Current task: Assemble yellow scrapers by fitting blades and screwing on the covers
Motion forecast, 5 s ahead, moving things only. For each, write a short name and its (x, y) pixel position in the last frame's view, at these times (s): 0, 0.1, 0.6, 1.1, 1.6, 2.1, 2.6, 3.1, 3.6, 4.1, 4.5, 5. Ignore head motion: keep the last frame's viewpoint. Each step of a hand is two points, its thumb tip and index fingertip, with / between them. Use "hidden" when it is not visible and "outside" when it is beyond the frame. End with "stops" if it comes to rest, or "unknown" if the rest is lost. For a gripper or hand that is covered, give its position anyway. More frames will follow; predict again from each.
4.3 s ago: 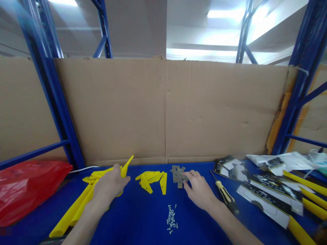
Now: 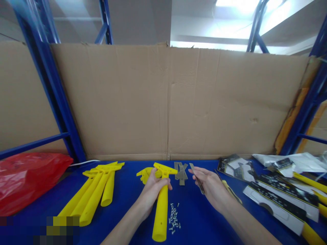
yellow scraper handle: (162, 199) (163, 199) (172, 204) (182, 205) (183, 205) (185, 204) (190, 206) (188, 206) (193, 206) (195, 204) stops
metal scraper blade: (197, 178) (196, 174) (185, 164) (177, 171) (180, 174) (177, 169) (184, 174) (176, 171) (179, 172) stops
left hand: (170, 180)/(163, 169) (171, 177)/(163, 169) (182, 182)/(165, 169) (188, 186)/(177, 173) (172, 173)/(173, 177) (170, 170)/(172, 174) (177, 171)/(175, 181) (169, 170)/(169, 176) (166, 171)/(166, 181) (159, 180)/(161, 181) (153, 178)/(155, 175) (145, 206)/(162, 187)
right hand: (193, 170)/(193, 167) (191, 168)/(191, 166) (186, 167)/(185, 162) (179, 168)/(180, 170) (179, 168)/(181, 168) (180, 173)/(178, 182) (180, 173)/(181, 195) (176, 183)/(175, 187) (180, 186)/(179, 185) (182, 184)/(182, 183) stops

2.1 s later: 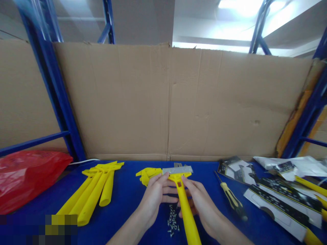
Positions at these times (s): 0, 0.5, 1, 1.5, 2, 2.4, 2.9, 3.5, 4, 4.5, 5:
yellow scraper handle: (185, 206) (190, 208) (187, 208) (192, 208) (195, 206) (195, 206) (194, 205) (195, 204) (195, 205) (195, 205) (192, 206)
metal scraper blade: (177, 170) (184, 175) (176, 172) (178, 173) (180, 172) (181, 172) (180, 172) (180, 172) (180, 172) (180, 172) (178, 174)
yellow scraper cover plate: hidden hidden hidden hidden hidden hidden hidden hidden (137, 214) (144, 206) (164, 171)
left hand: (170, 171)/(172, 175) (177, 172)/(175, 182) (169, 170)/(169, 177) (166, 172)/(166, 182) (159, 181)/(161, 181) (153, 179)/(154, 175) (144, 207)/(161, 188) (160, 192)/(158, 178) (158, 188)/(148, 188) (141, 210)/(141, 203) (165, 169)/(166, 171)
right hand: (181, 174)/(178, 183) (180, 174)/(181, 196) (176, 185)/(175, 189) (180, 188)/(179, 186) (182, 186)/(182, 185) (183, 186)/(181, 185) (182, 186)/(181, 184) (182, 185)/(182, 184) (182, 186)/(181, 185) (183, 186)/(183, 184) (180, 187)/(180, 187)

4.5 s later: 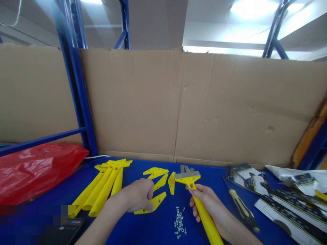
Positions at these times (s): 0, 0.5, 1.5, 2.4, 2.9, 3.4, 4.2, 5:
metal scraper blade: (187, 174) (185, 176) hidden hidden (180, 178) (182, 175) stops
yellow scraper cover plate: (152, 204) (172, 172) (184, 178) stops
left hand: (148, 208)/(149, 201) (172, 170)/(173, 172) (179, 172)/(179, 175) (181, 176)/(179, 175) (180, 179)/(180, 173) (177, 195)/(177, 199) (179, 220)/(182, 224) (179, 195)/(178, 196)
right hand: (190, 188)/(189, 187) (187, 190)/(186, 189) (183, 193)/(182, 193) (184, 194)/(182, 192) (184, 195)/(183, 194) (184, 191)/(183, 190) stops

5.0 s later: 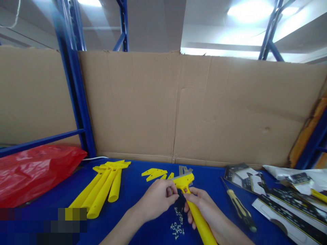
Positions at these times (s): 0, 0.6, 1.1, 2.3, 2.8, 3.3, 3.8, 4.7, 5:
left hand: (177, 196)/(176, 197) (174, 200)/(175, 203) (174, 213)/(180, 218) (172, 184)/(174, 187) (172, 186)/(175, 188) (171, 187)/(175, 186) (173, 186)/(175, 186) (170, 179)/(171, 182) (172, 180)/(173, 184)

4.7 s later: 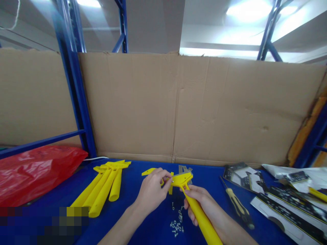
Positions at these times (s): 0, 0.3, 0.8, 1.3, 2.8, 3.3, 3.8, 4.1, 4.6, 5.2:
yellow scraper handle: (197, 210) (197, 210) (197, 210) (196, 212) (200, 208) (180, 155) (167, 160) (168, 162) (172, 166) (170, 164)
metal scraper blade: hidden hidden hidden (180, 174) hidden (185, 182) (182, 189) (183, 190) (184, 193) (184, 186)
yellow scraper cover plate: (181, 178) (181, 179) (180, 178) (180, 180) (183, 178) (181, 174) (177, 176) (178, 178) (182, 186) (180, 180)
left hand: (170, 178)/(171, 181) (171, 179)/(172, 183) (170, 176)/(170, 178) (170, 180)/(166, 175) (172, 184)/(178, 180) (173, 179)/(176, 182) (173, 179)/(175, 183) (173, 181)/(175, 184) (177, 190)/(176, 193) (176, 186)/(175, 190)
right hand: (183, 188)/(181, 188) (183, 188)/(181, 189) (183, 188)/(180, 188) (181, 190)/(180, 192) (185, 185)/(181, 187) (189, 182)/(183, 181) (187, 208)/(183, 212) (187, 207)/(185, 212) (187, 206)/(185, 214) (187, 189)/(186, 193)

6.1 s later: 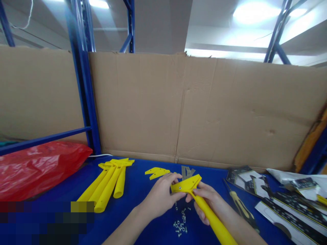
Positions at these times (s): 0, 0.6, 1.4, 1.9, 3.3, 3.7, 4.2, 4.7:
metal scraper blade: (185, 186) (178, 195) (182, 193) (174, 179) (184, 179) (188, 182) stops
yellow scraper cover plate: (186, 184) (180, 176) (173, 179) hidden hidden hidden hidden hidden
left hand: (183, 193)/(183, 177) (175, 178)/(173, 181) (177, 195)/(177, 197) (168, 181)/(173, 177) (180, 178)/(176, 177) (182, 183)/(180, 184) (182, 183)/(179, 181) (182, 182)/(178, 180)

